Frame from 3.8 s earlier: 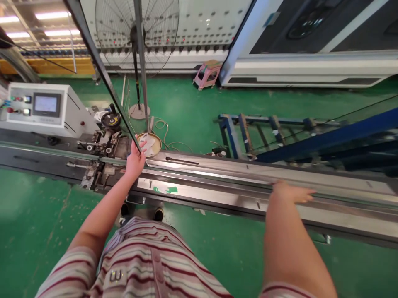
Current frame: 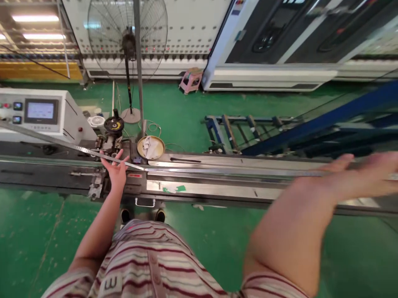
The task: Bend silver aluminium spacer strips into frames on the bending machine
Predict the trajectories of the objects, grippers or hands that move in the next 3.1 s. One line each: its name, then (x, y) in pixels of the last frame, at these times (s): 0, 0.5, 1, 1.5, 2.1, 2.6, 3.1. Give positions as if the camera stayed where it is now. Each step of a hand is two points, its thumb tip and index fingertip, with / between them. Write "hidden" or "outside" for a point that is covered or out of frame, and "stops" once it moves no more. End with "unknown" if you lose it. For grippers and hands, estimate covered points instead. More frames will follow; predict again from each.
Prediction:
silver aluminium spacer frame: (218, 172) (244, 178) (182, 171) (130, 165) (151, 163) (129, 168) (100, 175)
left hand: (125, 160)/(102, 152) (169, 158)/(158, 143) (125, 155)/(114, 141) (68, 151)/(55, 140) unknown

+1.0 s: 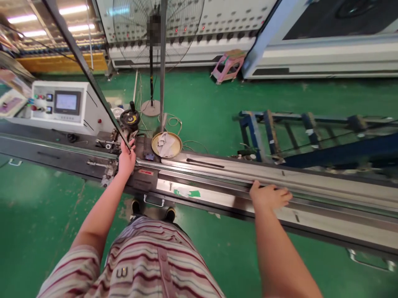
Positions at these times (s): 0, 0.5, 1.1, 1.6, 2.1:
silver aluminium spacer frame: (196, 175) (139, 162) (162, 161) (139, 164) (111, 167)
left hand: (133, 151)/(124, 137) (82, 142)/(72, 132) unknown
right hand: (256, 183)/(274, 186) (193, 170)/(201, 173) (252, 174)/(271, 174) (207, 160)/(204, 165) (146, 163)/(146, 165)

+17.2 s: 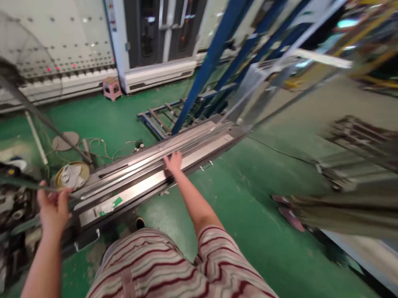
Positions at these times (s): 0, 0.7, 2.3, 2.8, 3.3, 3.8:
silver aluminium spacer frame: (143, 166) (116, 183) (40, 219) outside outside outside
right hand: (164, 158)/(172, 153) (150, 167)/(156, 166) (80, 183)/(82, 189) (17, 223)/(18, 226) unknown

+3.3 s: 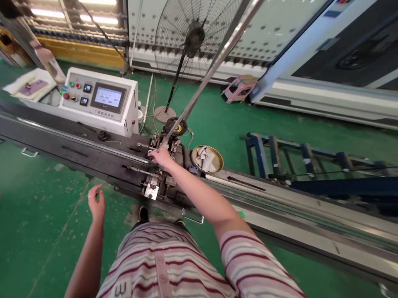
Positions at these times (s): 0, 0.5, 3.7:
silver aluminium spacer frame: (147, 159) (139, 156) (209, 177)
left hand: (102, 191)/(102, 186) (122, 148)/(115, 144) (151, 179)/(146, 178)

